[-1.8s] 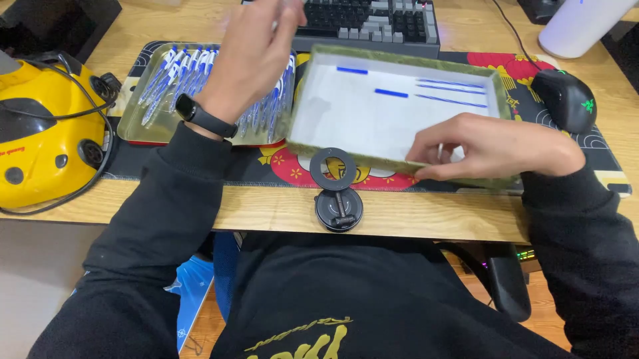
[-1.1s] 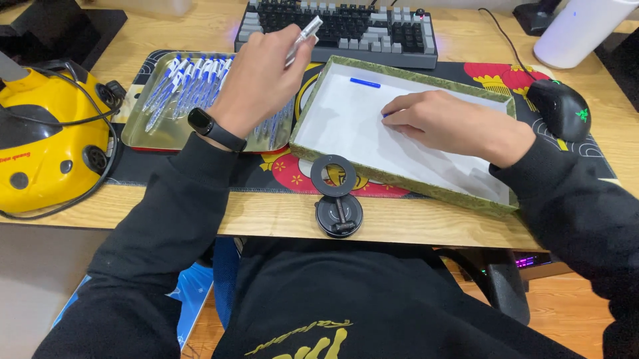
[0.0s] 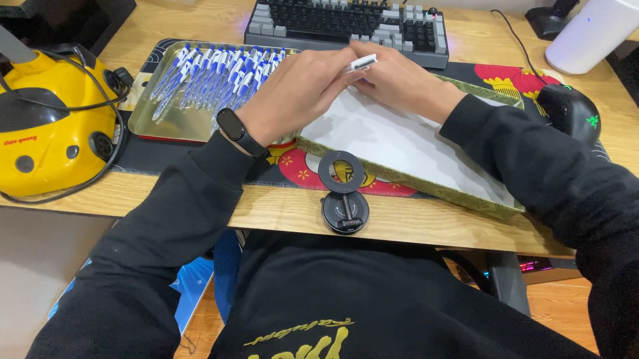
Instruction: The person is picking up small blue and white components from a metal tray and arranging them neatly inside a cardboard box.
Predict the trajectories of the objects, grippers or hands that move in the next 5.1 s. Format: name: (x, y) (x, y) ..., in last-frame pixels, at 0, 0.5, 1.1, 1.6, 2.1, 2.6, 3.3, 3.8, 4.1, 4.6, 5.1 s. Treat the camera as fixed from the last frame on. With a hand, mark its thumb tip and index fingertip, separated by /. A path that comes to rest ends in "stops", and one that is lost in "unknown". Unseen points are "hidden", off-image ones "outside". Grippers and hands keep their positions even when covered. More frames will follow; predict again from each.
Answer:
green cardboard box with white interior: (411, 135) (411, 135) (411, 135) (411, 135) (411, 135) (411, 135) (421, 129) (421, 127) (417, 120) stops
clear pen barrel with white clip: (356, 65) (355, 67) (354, 70) (354, 70) (375, 120) (380, 148) (375, 154) (374, 154) (374, 154) (372, 147) (373, 154)
short blue pen part: hidden hidden (367, 74) (368, 77) (353, 82) stops
bunch of blue ink refills: hidden hidden hidden hidden hidden (474, 109) (474, 99) (463, 90) stops
left hand: (361, 76)/(362, 64) (359, 80)/(346, 79) (357, 82)/(329, 90) (357, 85)/(329, 92) (377, 129)/(359, 131) (382, 152)/(386, 141) (373, 155)/(371, 153) (365, 157)/(366, 154) (366, 155)/(365, 152) (364, 155)/(356, 151) (359, 120)/(355, 123)
right hand: (353, 81)/(352, 77) (357, 86)/(355, 79) (367, 88)/(387, 102) (371, 95)/(389, 107) (387, 96)/(384, 79) (467, 116)/(457, 108) (478, 104)/(495, 82) (482, 100)/(497, 89) (469, 86)/(482, 74) (431, 79)/(432, 92) (387, 149)/(378, 149)

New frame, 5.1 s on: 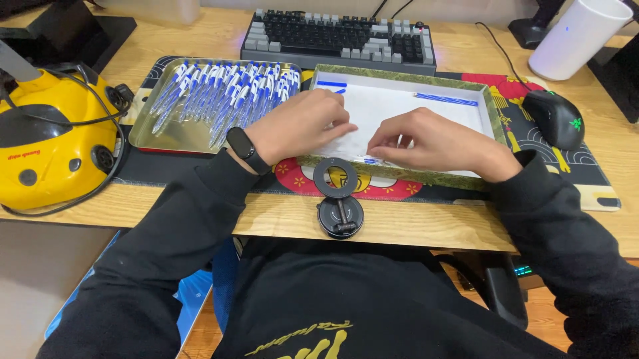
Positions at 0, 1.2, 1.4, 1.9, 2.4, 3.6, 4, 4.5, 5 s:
left hand: (349, 128)/(345, 131) (349, 122)/(332, 119) (350, 122)/(343, 97) (345, 121)/(333, 102) (336, 117)/(319, 114) (349, 110)/(332, 83) (345, 108)/(331, 82) (345, 109)/(338, 80) (347, 104)/(345, 80)
right hand: (376, 154)/(368, 155) (431, 121)/(430, 107) (430, 123)/(430, 106) (428, 125)/(427, 103) (430, 124)/(427, 103) (426, 123)/(426, 107) (428, 113)/(425, 111) (426, 118)/(427, 104) (424, 115)/(426, 114)

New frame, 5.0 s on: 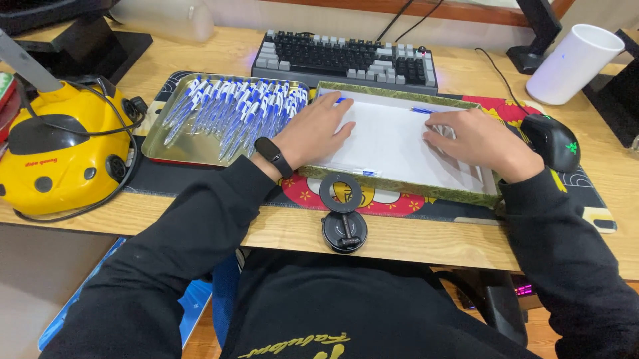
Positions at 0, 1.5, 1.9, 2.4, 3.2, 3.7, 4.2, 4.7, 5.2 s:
blue and white clear pen: hidden hidden hidden (300, 103) (298, 94) (351, 111) (367, 126) (367, 113) (362, 125)
left hand: (352, 123)/(351, 100) (296, 105)/(290, 109) (298, 110)/(301, 95) (301, 110)/(291, 108) (305, 98)/(301, 92) (355, 113)/(365, 109) (366, 126)/(377, 133) (364, 118)/(371, 126) (366, 125)/(369, 130)
right hand: (427, 135)/(428, 135) (420, 128)/(417, 130) (419, 128)/(417, 133) (422, 124)/(422, 137) (405, 121)/(403, 130) (380, 137)/(364, 130) (379, 136)/(375, 121) (397, 108)/(395, 102) (372, 137)/(358, 141)

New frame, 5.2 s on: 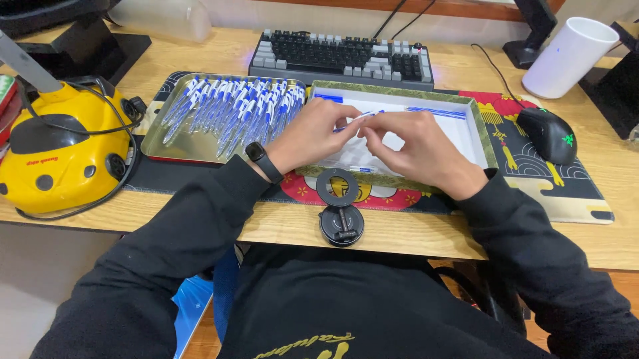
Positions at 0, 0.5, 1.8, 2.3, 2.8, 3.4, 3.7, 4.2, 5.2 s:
blue and white clear pen: (357, 120) (357, 122) (362, 119) (375, 126) (374, 116) (365, 100) (369, 100) (314, 49) (323, 60)
short blue pen part: hidden hidden hidden hidden (393, 113) (399, 107) (368, 134) (344, 112) (321, 96)
left hand: (362, 120)/(365, 126) (363, 125)/(373, 123) (357, 124)/(372, 123) (363, 131)/(382, 127) (365, 123)/(395, 105) (349, 110)/(379, 93) (349, 107)/(386, 90) (309, 60)/(324, 32) (316, 71)/(331, 44)
right hand: (367, 131)/(354, 136) (363, 136)/(359, 141) (357, 137)/(369, 155) (394, 105)/(400, 129) (395, 104)/(413, 134) (413, 106)/(408, 119) (380, 137)/(375, 134) (350, 113)/(357, 115) (326, 95)/(328, 99)

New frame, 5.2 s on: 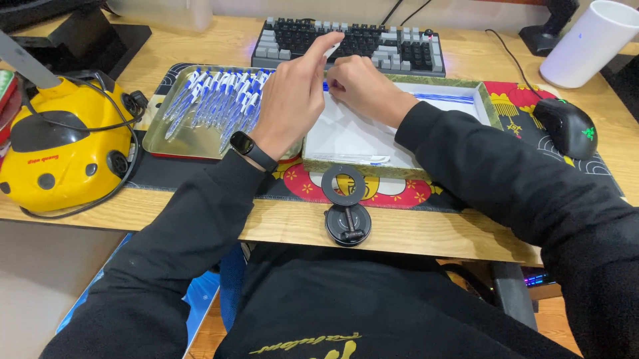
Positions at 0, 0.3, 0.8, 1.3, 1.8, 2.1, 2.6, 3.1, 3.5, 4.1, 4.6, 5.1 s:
blue and white clear pen: (329, 51) (332, 53) (334, 58) (350, 80) (379, 110) (375, 100) (369, 101) (369, 101) (369, 101) (367, 104) stops
single blue ink refill: hidden hidden hidden hidden hidden (400, 97) (432, 105) (438, 103) (433, 102) (429, 98) (435, 98) (435, 98)
left hand: (322, 63)/(338, 33) (323, 65)/(340, 39) (326, 68)/(343, 43) (336, 89)/(361, 70) (360, 116)/(396, 100) (355, 108)/(389, 92) (354, 108)/(384, 92) (356, 109)/(382, 91) (352, 107)/(381, 92) (350, 109)/(379, 94) stops
right hand: (333, 87)/(335, 91) (343, 86)/(348, 95) (336, 108)/(349, 112) (355, 88)/(342, 78) (388, 114)/(379, 122) (408, 93)/(396, 103) (464, 102)/(462, 101) (457, 103)/(449, 95) (439, 123)/(434, 112) (440, 110)/(439, 108) (448, 110)/(449, 109) (442, 116)/(445, 111)

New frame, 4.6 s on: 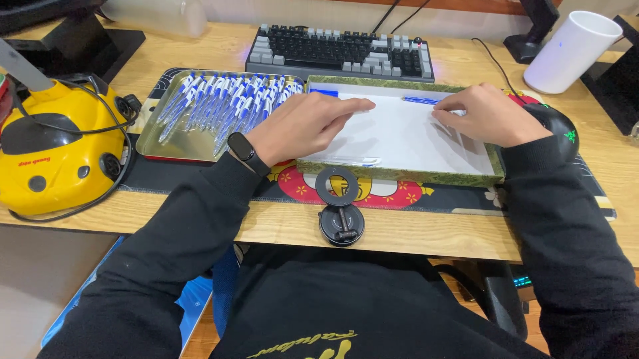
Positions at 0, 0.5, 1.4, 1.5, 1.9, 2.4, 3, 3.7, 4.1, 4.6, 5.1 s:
blue and white clear pen: (359, 111) (360, 111) (359, 113) (359, 114) (361, 119) (364, 125) (362, 130) (372, 129) (367, 136) (369, 139) (368, 143)
left hand: (342, 115)/(370, 103) (342, 116)/(370, 103) (341, 116)/(371, 107) (341, 118)/(371, 107) (343, 123)/(372, 113) (354, 126)/(367, 125) (353, 121)/(366, 127) (361, 132)/(375, 127) (367, 144)/(377, 129) stops
right hand: (436, 114)/(438, 114) (430, 120)/(434, 115) (431, 117)/(436, 119) (429, 117)/(435, 119) (436, 110)/(436, 112) (379, 137)/(366, 131) (379, 142)/(366, 140) (402, 132)/(388, 131) (445, 137)/(431, 147) (482, 163)/(467, 180) (462, 181)/(487, 197)

